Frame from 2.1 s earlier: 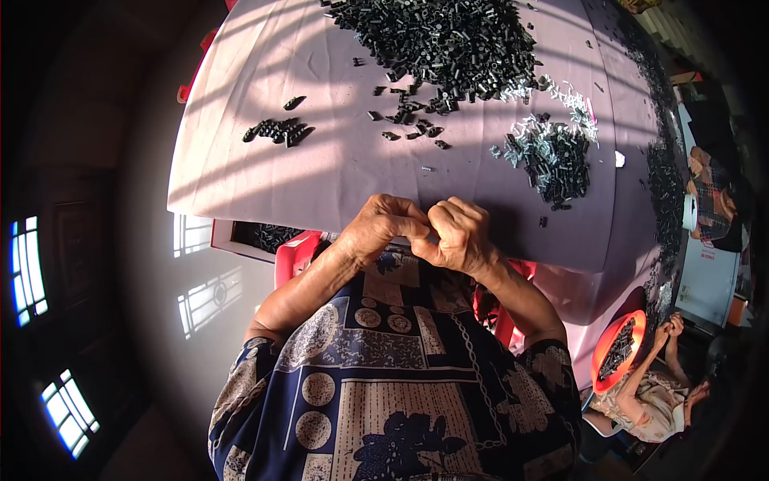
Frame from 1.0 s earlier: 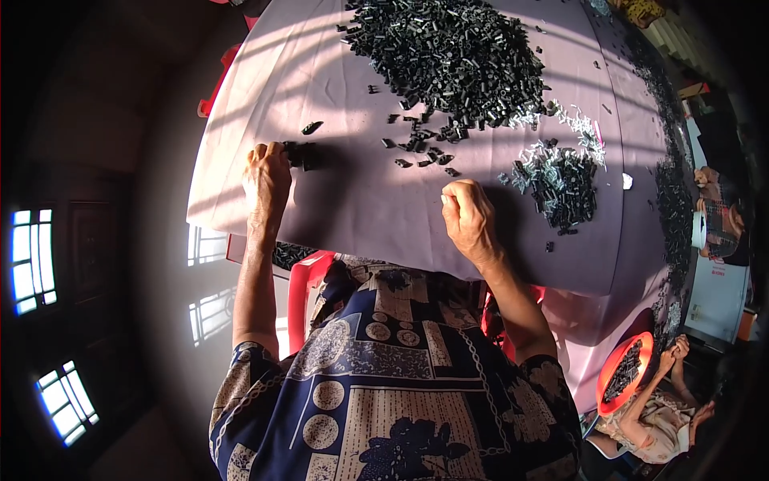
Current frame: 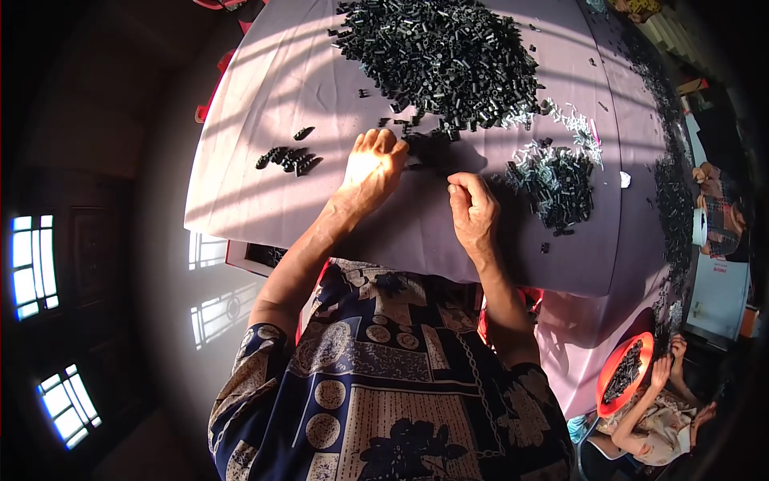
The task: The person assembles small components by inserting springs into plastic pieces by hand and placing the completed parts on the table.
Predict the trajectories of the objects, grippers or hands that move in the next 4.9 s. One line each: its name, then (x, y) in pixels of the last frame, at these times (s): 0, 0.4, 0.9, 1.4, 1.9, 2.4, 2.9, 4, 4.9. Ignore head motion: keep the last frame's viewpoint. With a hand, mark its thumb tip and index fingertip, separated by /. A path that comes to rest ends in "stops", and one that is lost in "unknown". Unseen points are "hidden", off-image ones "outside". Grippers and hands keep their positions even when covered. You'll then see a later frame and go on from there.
black plastic housing: hidden hidden (415, 187) (411, 227) (417, 232) (410, 224) (414, 220) (399, 224) (413, 237)
small black plastic cap: (441, 180) (441, 180) (441, 180) (441, 180) (441, 180) (441, 180) (441, 180) (437, 181) (434, 225)
left hand: (408, 169)/(412, 157) (415, 163)/(417, 150) (418, 195)/(415, 192) (415, 239)/(415, 239) (420, 247)/(421, 243) (420, 243)/(420, 234) (422, 237)/(423, 230) (407, 241)/(407, 237) (421, 251)/(418, 247)
right hand: (467, 204)/(464, 195) (468, 210)/(465, 200) (463, 205)/(465, 202) (429, 232)/(431, 226) (436, 241)/(437, 238) (427, 241)/(431, 236) (434, 228)/(435, 224) (438, 197)/(440, 193) (429, 242)/(432, 236)

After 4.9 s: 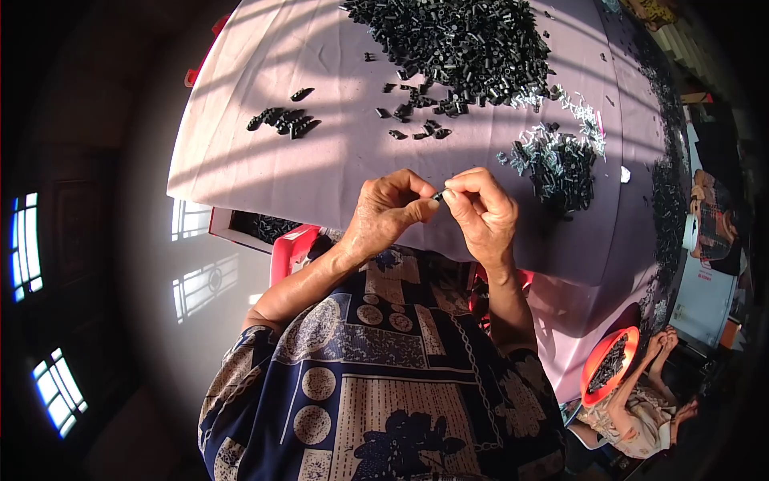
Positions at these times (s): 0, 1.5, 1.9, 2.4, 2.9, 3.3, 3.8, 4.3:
black plastic housing: (437, 198) (444, 202) (443, 199) (440, 206) (425, 175) (413, 150) (397, 119) (398, 120)
left hand: (446, 216)/(442, 212) (451, 220)/(450, 215) (449, 214)/(449, 207) (443, 220)/(443, 216) (449, 229)/(448, 227) (460, 226)/(458, 226) (400, 145)/(394, 139) (400, 143)/(398, 138)
right hand: (458, 206)/(462, 199) (462, 208)/(465, 203) (459, 221)/(471, 183) (439, 225)/(457, 208) (448, 229)/(462, 225) (451, 229)/(470, 221) (583, 147)/(587, 141) (572, 152)/(572, 138)

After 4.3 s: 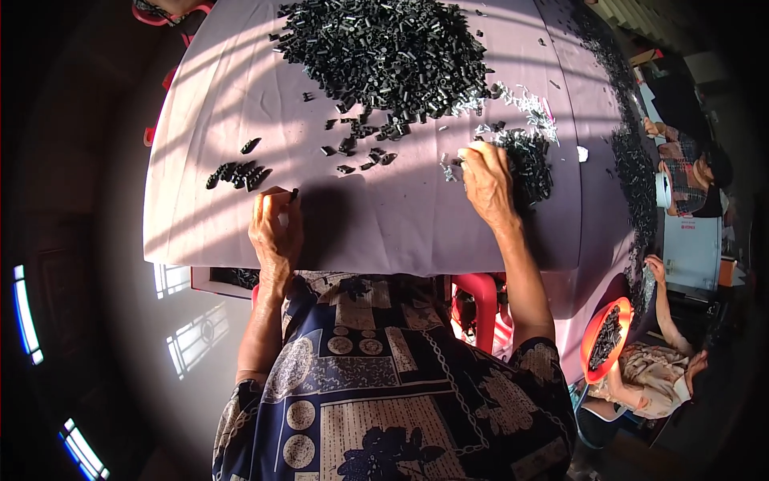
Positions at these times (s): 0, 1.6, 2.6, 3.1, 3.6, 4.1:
black plastic housing: hidden hidden (305, 261) (311, 258) (312, 263) (325, 272)
small metal spring: hidden hidden (338, 257) (318, 260) (327, 261) hidden
left hand: (302, 212)/(296, 211) (282, 198)/(276, 189) (306, 270)/(318, 267) (318, 276)/(327, 264) (316, 278)/(324, 269) (333, 289)/(335, 280)
right hand: (479, 171)/(475, 157) (392, 223)/(389, 214) (352, 266)/(355, 260) (335, 271)/(337, 267) (347, 272)/(347, 265) (341, 279)/(336, 275)

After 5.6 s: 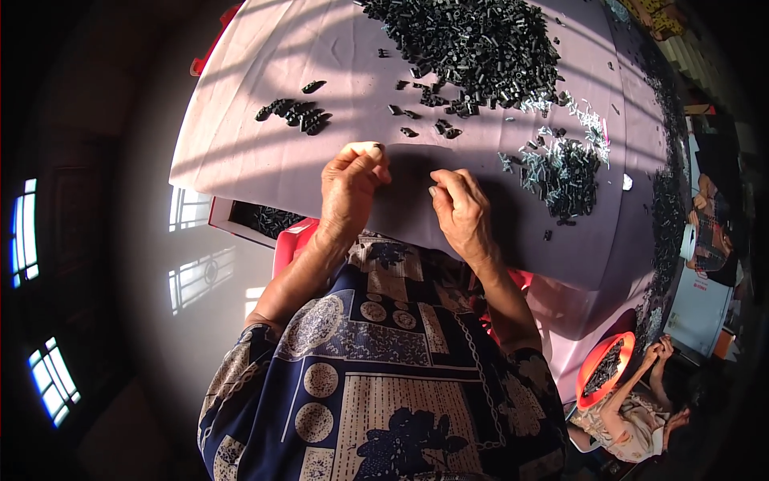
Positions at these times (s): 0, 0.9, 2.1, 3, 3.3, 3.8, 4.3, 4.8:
black plastic housing: (380, 147) (417, 184) (464, 190) (466, 198) (473, 192) (458, 181) (443, 172) (429, 164)
small black plastic cap: (436, 184) (447, 169) (469, 185) (465, 194) (471, 187) hidden hidden hidden
left hand: (382, 160)/(386, 160) (426, 203)/(424, 201) (469, 212)/(470, 206) (469, 216)/(472, 211) (477, 210)/(477, 205) (483, 218)/(482, 216) (483, 221)/(481, 222) (434, 189)/(429, 189)
right hand: (446, 202)/(448, 190) (454, 182)/(456, 175) (490, 193)/(492, 188) (491, 202)/(489, 199) (498, 206)/(494, 191) (472, 219)/(501, 210) (476, 222)/(494, 222) (529, 150)/(531, 133)

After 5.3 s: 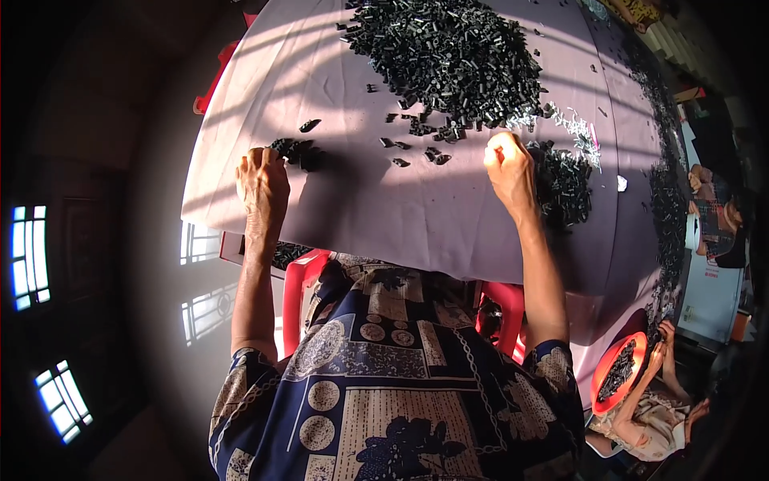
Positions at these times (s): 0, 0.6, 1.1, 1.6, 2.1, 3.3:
left hand: (288, 168)/(284, 161) (392, 99)/(395, 94) (434, 132)/(445, 115) (422, 91)/(430, 84) (414, 104)/(419, 94) (404, 167)/(406, 157)
right hand: (502, 156)/(503, 153) (467, 201)/(468, 196) (493, 193)/(495, 188) (476, 197)/(478, 192) unknown

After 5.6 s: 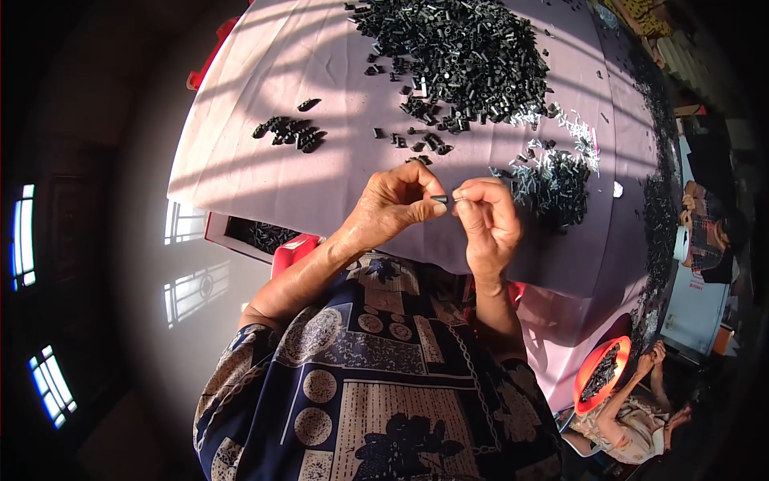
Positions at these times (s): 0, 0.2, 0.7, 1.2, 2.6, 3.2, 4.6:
black plastic housing: (439, 198) (437, 200) (458, 203) (453, 216) (416, 209) (429, 218) hidden
small metal spring: (454, 200) (448, 205) (472, 207) hidden hidden hidden hidden
small black plastic cap: hidden hidden hidden hidden (434, 198) hidden (448, 214)
left hand: (453, 215)/(448, 204) (454, 220)/(449, 208) (463, 226)/(466, 217) (459, 235)/(460, 229) (426, 228)/(425, 225) (436, 235)/(437, 229) unknown
right hand: (474, 213)/(478, 207) (461, 219)/(464, 214) (485, 219)/(488, 213) (470, 225)/(471, 219) (449, 211)/(444, 202) (451, 222)/(454, 217) (460, 225)/(463, 223)

